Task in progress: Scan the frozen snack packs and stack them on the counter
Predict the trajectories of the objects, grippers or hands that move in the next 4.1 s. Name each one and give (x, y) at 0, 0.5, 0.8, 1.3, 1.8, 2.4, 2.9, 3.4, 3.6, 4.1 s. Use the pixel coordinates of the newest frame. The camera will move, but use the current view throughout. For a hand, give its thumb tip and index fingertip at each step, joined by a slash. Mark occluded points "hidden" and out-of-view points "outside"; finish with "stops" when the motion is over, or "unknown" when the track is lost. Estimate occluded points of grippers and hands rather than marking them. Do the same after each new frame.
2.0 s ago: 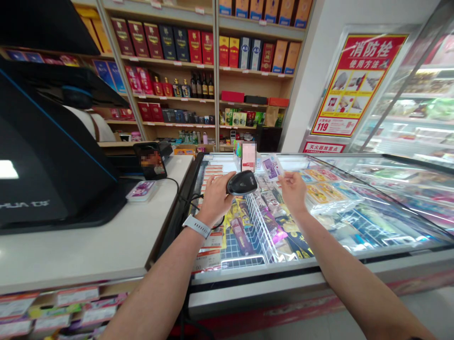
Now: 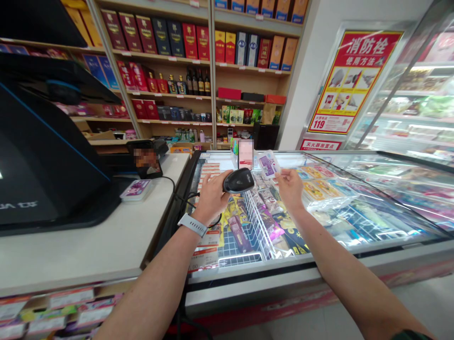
purple snack pack: (268, 165) (268, 165) (267, 166) (267, 166) (268, 167) (295, 165) (299, 173) (301, 172) (301, 172) hidden
right hand: (276, 173)/(280, 173) (276, 173)/(280, 174) (276, 173)/(280, 174) (275, 174)/(280, 174) (275, 175)/(279, 175) (305, 173)/(304, 171) (308, 176)/(307, 175) (305, 176)/(306, 182) (306, 176)/(306, 180) (289, 174)/(287, 172)

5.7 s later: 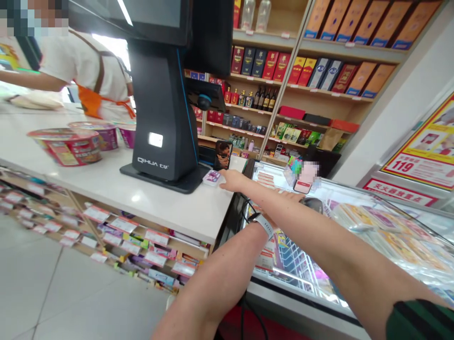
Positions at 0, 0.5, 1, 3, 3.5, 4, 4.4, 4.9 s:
purple snack pack: (212, 178) (208, 177) (209, 177) (282, 198) (294, 199) (333, 196) (360, 200) (392, 205)
right hand: (221, 185)/(218, 173) (211, 187)/(204, 177) (215, 182)/(208, 181) (300, 207)/(301, 189) (308, 205)/(308, 198) (339, 205)/(349, 198) (380, 209)/(375, 204) (391, 214)/(399, 210)

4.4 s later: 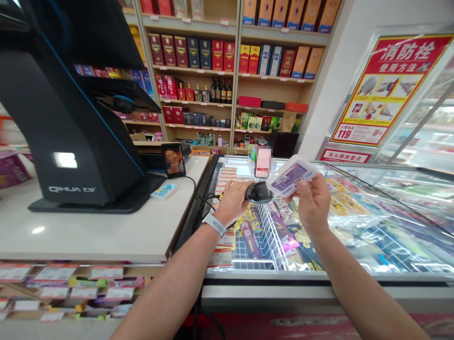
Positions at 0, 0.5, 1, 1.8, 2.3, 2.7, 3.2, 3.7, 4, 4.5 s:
purple snack pack: (292, 177) (315, 174) (310, 181) (284, 196) (280, 200) (280, 200) (280, 198) (279, 198) (280, 196) (284, 174)
right hand: (299, 182)/(298, 178) (310, 184)/(318, 177) (304, 189)/(310, 183) (288, 201)/(289, 194) (288, 200)/(288, 199) (288, 200)/(289, 200) (289, 200)/(288, 199) (290, 200)/(288, 198) (290, 197)/(290, 195) (294, 179)/(296, 181)

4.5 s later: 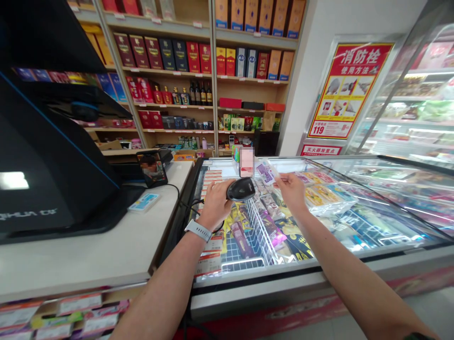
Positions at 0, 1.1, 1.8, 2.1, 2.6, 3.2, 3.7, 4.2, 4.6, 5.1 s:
purple snack pack: (265, 173) (266, 167) (266, 168) (267, 167) (267, 168) (267, 168) (266, 168) (267, 169) (269, 172) (294, 168)
right hand: (274, 176)/(277, 178) (275, 175)/(278, 175) (275, 176)/(278, 176) (275, 175)/(278, 176) (275, 176)/(278, 176) (275, 176)/(278, 176) (276, 176)/(279, 176) (276, 177)/(279, 177) (279, 177)/(281, 177) (304, 173)/(306, 173)

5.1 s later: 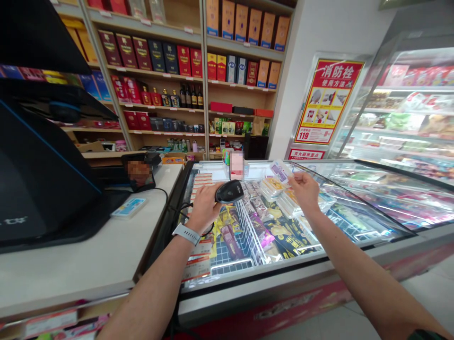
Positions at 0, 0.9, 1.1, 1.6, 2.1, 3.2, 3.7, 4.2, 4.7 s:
black barcode scanner: (229, 192) (229, 192) (229, 193) (230, 192) (230, 192) (230, 193) (231, 192) (221, 198) (233, 194)
purple snack pack: (280, 172) (293, 179) (292, 180) (290, 180) (287, 181) hidden hidden (284, 182) (284, 182)
right hand: (289, 177)/(291, 176) (304, 184)/(304, 182) (301, 184)/(303, 182) (299, 185)/(301, 181) (284, 185)/(293, 180) (282, 180)/(284, 178) (255, 175)/(253, 173) (209, 183)/(210, 180) (162, 198)/(168, 195)

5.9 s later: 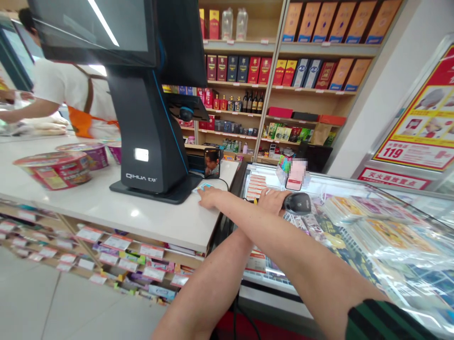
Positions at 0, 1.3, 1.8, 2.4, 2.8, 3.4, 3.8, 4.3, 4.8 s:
blue snack pack: (204, 189) (198, 203) (204, 203) (212, 202) (217, 202) (220, 198) (225, 200) (233, 197) (269, 191)
right hand: (200, 203)/(198, 192) (194, 209)/(196, 199) (197, 217)/(195, 207) (204, 200)/(207, 198) (213, 192)/(216, 191) (225, 191)/(221, 185) (231, 194)/(227, 189) (243, 195)/(243, 190) (285, 198)/(285, 191)

